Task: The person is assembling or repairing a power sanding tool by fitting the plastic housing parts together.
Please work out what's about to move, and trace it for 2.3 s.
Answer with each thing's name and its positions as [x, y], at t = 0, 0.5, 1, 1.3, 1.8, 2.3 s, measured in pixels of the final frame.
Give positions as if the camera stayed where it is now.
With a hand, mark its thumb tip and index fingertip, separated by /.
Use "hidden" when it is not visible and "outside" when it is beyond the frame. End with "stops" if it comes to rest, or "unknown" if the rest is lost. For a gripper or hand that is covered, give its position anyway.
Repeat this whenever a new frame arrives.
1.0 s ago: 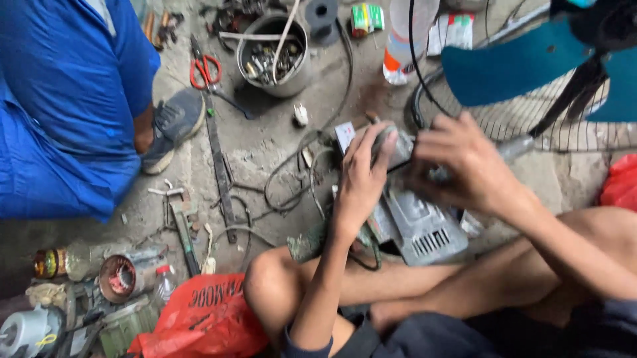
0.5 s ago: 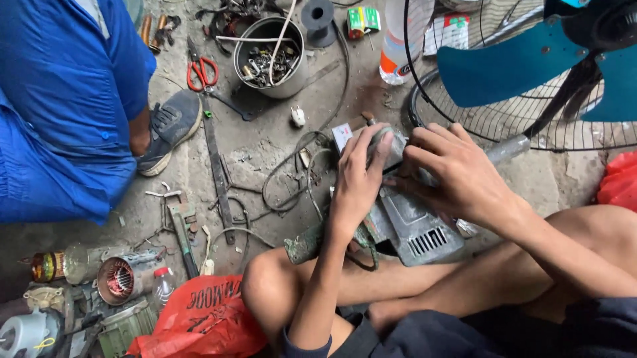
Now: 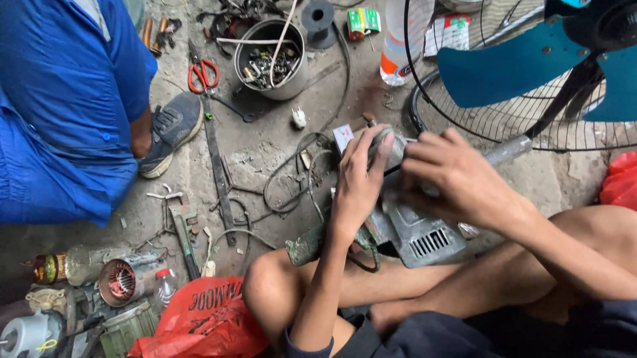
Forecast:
left hand: [392, 136]/[390, 125] [392, 136]/[390, 126] [391, 139]/[390, 128] [391, 143]/[390, 133] [389, 150]/[382, 131] [390, 150]/[384, 131]
right hand: [402, 205]/[408, 194] [401, 208]/[411, 200] [405, 225]/[407, 211] [404, 225]/[403, 210] [403, 213]/[420, 197] [402, 216]/[420, 204]

